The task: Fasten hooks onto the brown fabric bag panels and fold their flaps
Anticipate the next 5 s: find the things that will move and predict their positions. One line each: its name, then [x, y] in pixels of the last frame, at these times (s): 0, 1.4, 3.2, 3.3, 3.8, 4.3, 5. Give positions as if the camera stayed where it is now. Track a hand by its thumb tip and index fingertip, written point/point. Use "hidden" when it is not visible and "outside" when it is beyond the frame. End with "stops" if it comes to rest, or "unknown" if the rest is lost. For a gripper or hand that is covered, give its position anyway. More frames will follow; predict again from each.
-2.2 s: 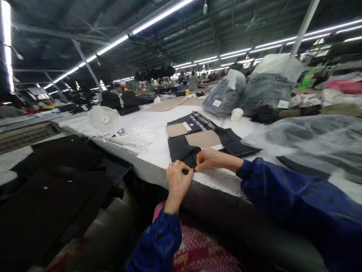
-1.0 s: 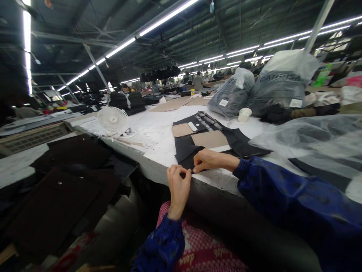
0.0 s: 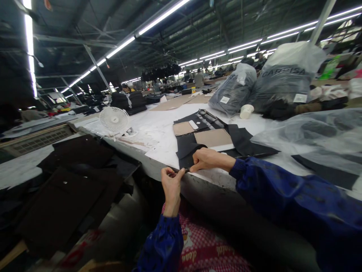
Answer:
dark brown bag panel with tan pocket: [218, 144] [158, 155] [62, 200] stops
dark brown bag panel with tan pocket: [197, 123] hidden [194, 126] [193, 128] [190, 138] [173, 142] [205, 187]
left hand: [184, 168]/[176, 172] [149, 180]/[146, 168] [107, 183]/[106, 177] [132, 173]/[131, 167] [186, 152]/[186, 152] [161, 152]/[165, 149] [214, 164]/[204, 141]
right hand: [191, 172]/[196, 167] [181, 147]/[167, 136] [192, 141]/[194, 143] [193, 141]/[195, 143] [203, 132]/[201, 137] [209, 124]/[204, 136] [236, 159]/[221, 155]

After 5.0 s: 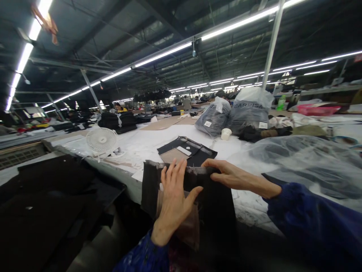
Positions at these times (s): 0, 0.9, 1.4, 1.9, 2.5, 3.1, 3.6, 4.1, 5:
dark brown bag panel with tan pocket: [189, 208] [218, 225] [221, 237] [229, 237] [224, 249] [227, 236] [218, 241] [235, 258] [245, 258]
left hand: [197, 184]/[187, 163] [185, 197]/[186, 195] [204, 198]/[197, 206] [190, 199]/[194, 208] [172, 193]/[173, 185] [174, 207]/[173, 213] [173, 209]/[169, 219] [198, 226]/[195, 234] unknown
right hand: [215, 179]/[203, 176] [217, 185]/[201, 184] [214, 189]/[201, 191] [214, 185]/[198, 183] [209, 206]/[210, 208] [203, 172]/[216, 178] [202, 168]/[203, 168] [190, 246]/[184, 217] [193, 233]/[183, 214]

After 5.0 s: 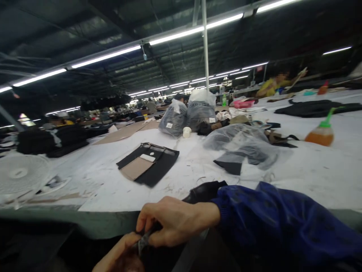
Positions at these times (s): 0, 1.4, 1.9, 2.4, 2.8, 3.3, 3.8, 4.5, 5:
dark brown bag panel with tan pocket: [198, 246] hidden hidden [158, 232] [145, 233] [145, 234] [146, 234] [149, 229] [173, 268]
small black fabric flap: hidden [232, 167] [233, 154] [206, 205] outside outside outside outside outside
right hand: [147, 249]/[137, 232] [231, 167]/[242, 167] [240, 147]/[237, 147] unknown

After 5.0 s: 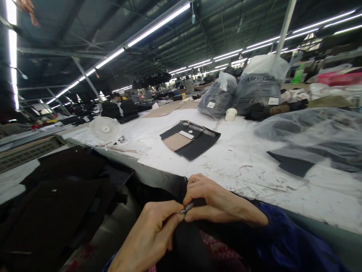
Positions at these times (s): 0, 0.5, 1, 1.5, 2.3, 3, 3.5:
dark brown bag panel with tan pocket: [218, 230] [180, 241] [178, 238] [179, 220] [184, 213] [186, 217] [192, 217]
small black fabric flap: [188, 246] [136, 247] [137, 254] [160, 243] [173, 239] [179, 241] [180, 239]
left hand: [184, 211]/[182, 232] [144, 210]/[147, 210] [139, 216]/[147, 205] [163, 205]/[161, 213] [169, 203]/[170, 206] [175, 204]/[174, 209] [176, 203]/[178, 204]
right hand: [182, 222]/[184, 213] [192, 201]/[196, 204] [187, 191]/[192, 195] [179, 199]/[188, 210] [174, 201]/[182, 212] [176, 204]/[183, 210] [174, 198]/[182, 201]

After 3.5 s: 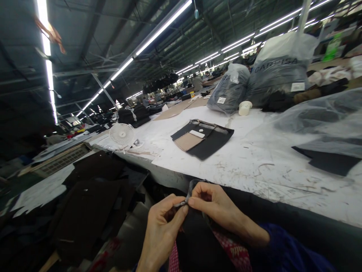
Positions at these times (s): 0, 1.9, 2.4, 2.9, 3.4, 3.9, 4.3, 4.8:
dark brown bag panel with tan pocket: [206, 219] [220, 209] [224, 213] [229, 221] [218, 239] [212, 239] [215, 241] [218, 243]
small black fabric flap: hidden [354, 158] [354, 158] outside [237, 240] [239, 240] [241, 240] [241, 242]
left hand: [189, 205]/[191, 206] [196, 199]/[197, 206] [190, 193]/[186, 207] [198, 190]/[192, 194] [213, 193]/[212, 202] [205, 185]/[212, 203] [208, 187]/[210, 208] [215, 208]/[215, 217]

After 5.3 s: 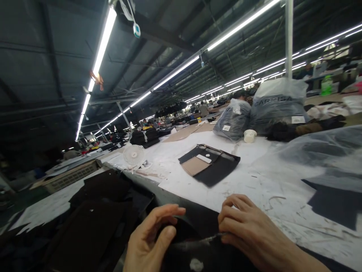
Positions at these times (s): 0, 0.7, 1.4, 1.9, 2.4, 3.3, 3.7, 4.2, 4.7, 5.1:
dark brown bag panel with tan pocket: [201, 255] [218, 185] [199, 177] [198, 177] [204, 177] [206, 177] [207, 178] [203, 176] [205, 177] [206, 179]
small black fabric flap: hidden [190, 140] [176, 187] stops
small black fabric flap: [229, 258] [222, 165] [226, 173] [229, 172] [236, 176] [238, 177] [239, 178] [236, 176] [237, 180] [239, 179]
left hand: [183, 225]/[183, 208] [176, 164]/[180, 169] [215, 208]/[216, 212] [232, 191]/[236, 192] [239, 192]/[239, 195] [243, 191]/[238, 196] [243, 192]/[239, 197] [242, 193]/[241, 196] [232, 185]/[235, 183] [236, 195]/[236, 199]

